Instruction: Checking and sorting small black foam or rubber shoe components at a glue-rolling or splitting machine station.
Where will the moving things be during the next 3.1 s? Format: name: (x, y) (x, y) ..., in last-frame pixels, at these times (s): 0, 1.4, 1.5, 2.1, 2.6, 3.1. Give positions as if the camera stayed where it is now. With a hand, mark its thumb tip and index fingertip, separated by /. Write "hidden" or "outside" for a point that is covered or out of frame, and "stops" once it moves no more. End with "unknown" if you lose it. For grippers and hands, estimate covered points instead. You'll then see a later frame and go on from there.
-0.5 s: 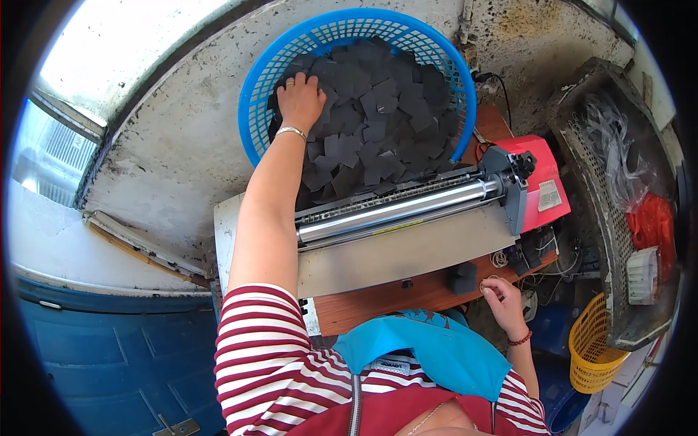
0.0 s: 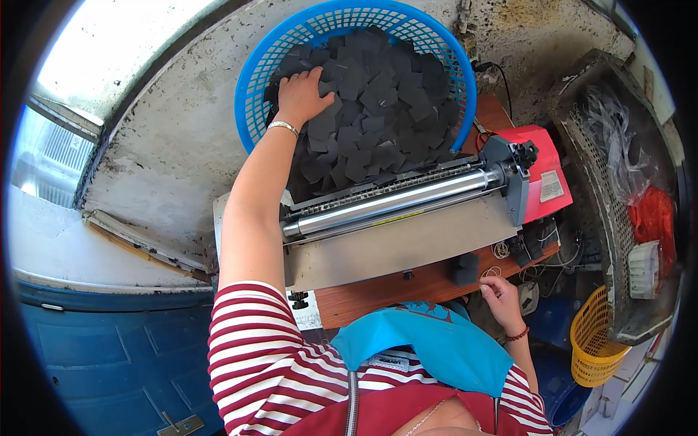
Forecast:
left hand: (326, 92)/(315, 68) (309, 63)/(300, 53) (314, 66)/(309, 54) (343, 79)/(348, 58) (451, 301)/(456, 285) (461, 289)/(455, 268)
right hand: (483, 289)/(482, 283) (471, 289)/(470, 285) (472, 288)/(470, 284) (479, 272)/(489, 261) (462, 272)/(473, 261) (459, 275)/(468, 268)

